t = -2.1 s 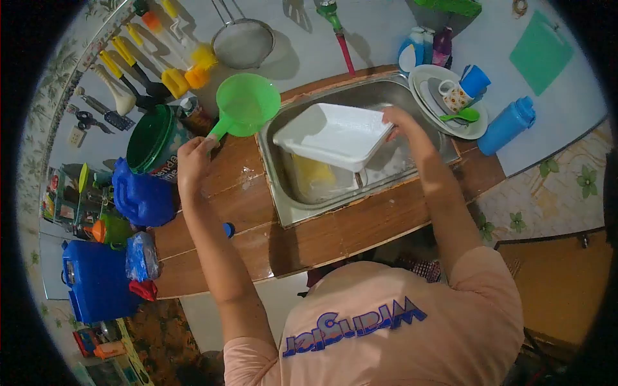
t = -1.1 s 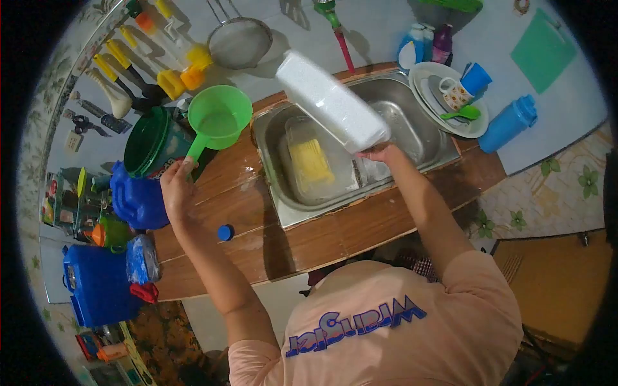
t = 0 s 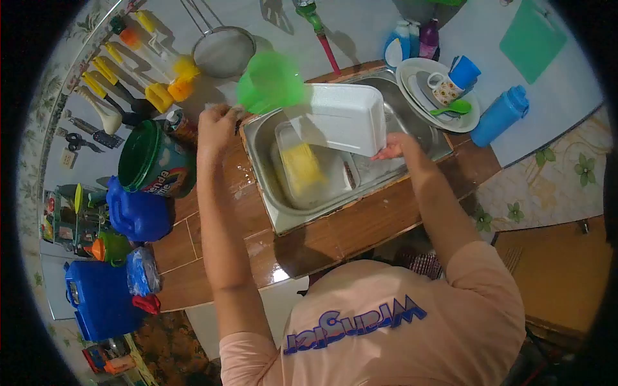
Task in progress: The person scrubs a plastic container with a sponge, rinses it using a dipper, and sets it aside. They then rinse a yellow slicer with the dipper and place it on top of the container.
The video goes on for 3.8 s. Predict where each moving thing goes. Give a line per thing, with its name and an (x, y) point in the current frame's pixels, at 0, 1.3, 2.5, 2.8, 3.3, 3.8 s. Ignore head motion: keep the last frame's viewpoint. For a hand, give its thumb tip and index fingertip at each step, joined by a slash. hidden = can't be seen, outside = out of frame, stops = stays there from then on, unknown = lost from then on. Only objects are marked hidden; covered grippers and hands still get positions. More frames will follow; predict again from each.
green plastic dipper: (268, 84) (305, 97) (134, 147) (120, 157) (149, 137) (228, 136)
white rectangular plastic tray: (338, 118) (331, 141) (316, 136) (322, 137) (310, 130) (343, 121)
left hand: (238, 108)/(237, 118) (299, 139)/(287, 141) (127, 162)/(122, 164) (105, 179)/(109, 181) (118, 188)/(126, 191) (188, 172)/(193, 182)
right hand: (373, 141)/(366, 149) (364, 120)/(359, 118) (364, 110)/(360, 108) (369, 112)/(366, 109) (363, 123)/(357, 125) (395, 99)/(390, 92)

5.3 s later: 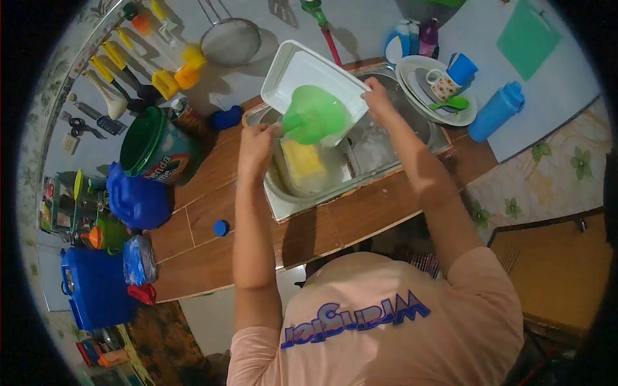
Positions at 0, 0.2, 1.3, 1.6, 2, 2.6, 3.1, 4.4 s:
green plastic dipper: (315, 116) (280, 124) (240, 98) (221, 96) (213, 100) (207, 116) (211, 132) (137, 106)
white rectangular plastic tray: (309, 82) (332, 102) (342, 89) (330, 106) (289, 119) (187, 222) (181, 243) (183, 236)
small blue jug cap: (221, 228) (221, 228) (221, 228) (221, 228) (221, 228) (221, 228) (221, 228) (99, 167)
left hand: (277, 126)/(278, 132) (248, 135)/(249, 144) (205, 118)/(208, 128) (178, 120)/(183, 127) (163, 121)/(170, 128) (158, 128)/(165, 137) (172, 143)/(179, 152) (118, 124)/(128, 132)
right hand: (363, 96)/(363, 89) (374, 84)/(371, 76) (405, 87)/(384, 69) (391, 102)/(363, 92) (355, 112)/(325, 104) (200, 241)/(183, 246) (214, 266)/(193, 260) (102, 173)/(97, 164)

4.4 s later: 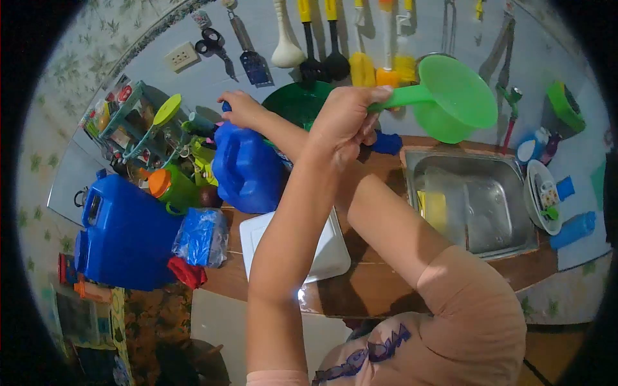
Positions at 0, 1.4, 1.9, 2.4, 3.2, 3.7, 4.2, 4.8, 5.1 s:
green plastic dipper: (450, 98) (417, 89) (435, 104) (454, 157) (508, 166) (497, 176) (482, 181) (313, 91) (319, 108)
wooden-handled knife: (466, 225) (466, 225) (466, 225) (466, 225) (466, 225) (466, 225) (468, 226) (501, 204) (498, 203)
left hand: (386, 85)/(393, 106) (349, 87)/(354, 102) (357, 93)/(358, 114) (439, 153)/(424, 156) (459, 178)/(460, 185) (475, 202)/(472, 196) (452, 201)/(450, 190) (289, 97)/(276, 88) (303, 105)/(289, 101)
right hand: (224, 116)/(222, 101) (218, 126)/(235, 107) (381, 182)/(376, 166) (435, 163)/(430, 166) (509, 181)/(520, 143) (519, 174)/(509, 166) (462, 234)/(465, 227) (510, 176)/(511, 167) (501, 172)/(502, 163)

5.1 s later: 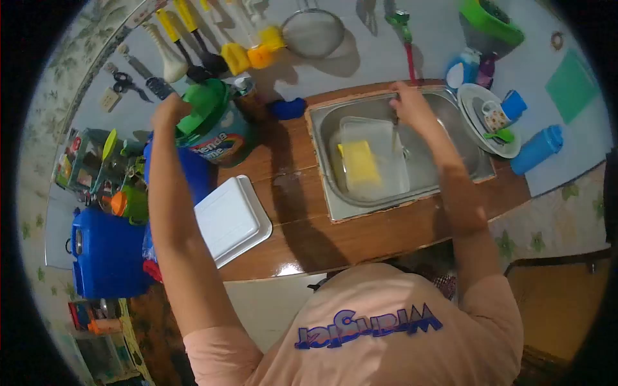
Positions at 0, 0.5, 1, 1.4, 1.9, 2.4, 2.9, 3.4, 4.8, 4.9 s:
green plastic dipper: (201, 104) (217, 72) (354, 73) (359, 72) (323, 73) (341, 71) (345, 107) (398, 118) (385, 129) (376, 122)
wooden-handled knife: (396, 131) (396, 117) (396, 118) (387, 114) (377, 110) (215, 217) (225, 218) stops
left hand: (185, 108)/(178, 108) (174, 75)/(162, 91) (325, 63)/(303, 64) (330, 72)/(309, 70) (289, 82)/(280, 95) (306, 84)/(299, 94) (319, 119)/(305, 111) (363, 136)/(364, 149) (366, 140)/(355, 134) (359, 135)/(347, 131)
right hand: (394, 99)/(395, 89) (382, 95)/(379, 91) (387, 99)/(380, 94) (385, 100)/(383, 94) (399, 90)/(398, 93) (241, 194)/(238, 196) (365, 122)/(354, 127) (414, 116)/(412, 101) (394, 167)/(400, 173) (383, 189)/(394, 185)

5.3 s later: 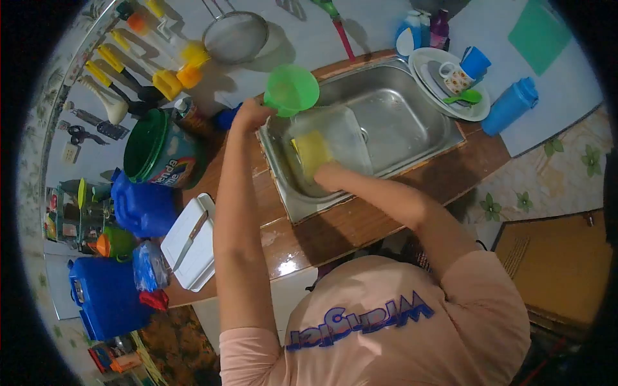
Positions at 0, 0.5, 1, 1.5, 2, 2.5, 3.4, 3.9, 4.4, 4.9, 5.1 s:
green plastic dipper: (290, 91) (297, 52) (315, 46) (262, 49) (126, 129) (135, 140) (313, 64) (317, 65) (313, 69) (292, 103) (273, 110)
translucent plastic container lid: (330, 149) (370, 117) (352, 123) (351, 110) (325, 106) (319, 108) (336, 100) (336, 105) (331, 96) (346, 91) (361, 91)
left hand: (277, 108)/(271, 110) (275, 74)/(269, 76) (303, 77)/(288, 71) (242, 92)/(233, 84) (114, 143)/(110, 143) (121, 147)/(116, 151) (278, 64)/(259, 60) (285, 64)/(269, 54) (288, 70)/(271, 61) (269, 105)/(254, 89) (250, 114)/(235, 105)
right hand: (327, 184)/(324, 181) (375, 67)/(371, 70) (370, 69)/(361, 73) (352, 55)/(348, 61) (327, 69)/(336, 60) (325, 77)/(328, 66) (344, 61)/(344, 56) (345, 66)/(344, 63) (343, 60)/(341, 55) (348, 55)/(349, 50) (342, 59)/(341, 45)

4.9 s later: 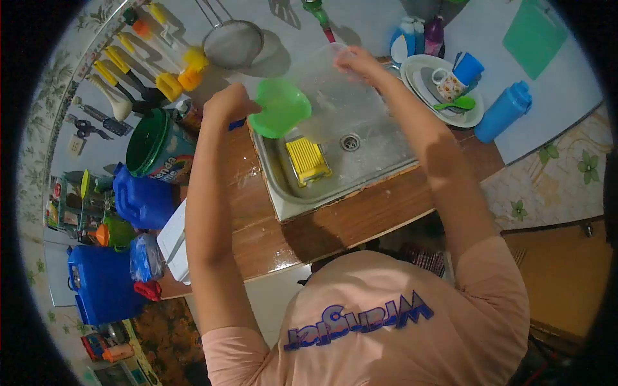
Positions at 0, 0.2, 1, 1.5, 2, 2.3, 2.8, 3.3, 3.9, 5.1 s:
green plastic dipper: (279, 108) (263, 114) (256, 102) (248, 111) (303, 107) (326, 98) (293, 115) (216, 93) (132, 137) (147, 134)
translucent plastic container lid: (333, 96) (346, 97) (348, 107) (342, 113) (346, 129) (332, 137) (347, 121) (328, 137) (339, 136) (323, 117)
left hand: (257, 109)/(245, 94) (240, 118)/(228, 109) (232, 108)/(219, 104) (221, 120)/(211, 123) (277, 116)/(267, 103) (299, 107)/(292, 100) (271, 122)/(265, 114) (194, 128)/(184, 129) (133, 154)/(130, 161) (254, 131)/(275, 123)
right hand: (336, 62)/(337, 57) (327, 66)/(327, 53) (327, 76)/(325, 69) (370, 53)/(383, 68) (397, 125)/(391, 117) (385, 129)/(380, 125) (394, 128)/(392, 119) (381, 128)/(376, 123) (391, 124)/(385, 125) (392, 154)/(373, 138)

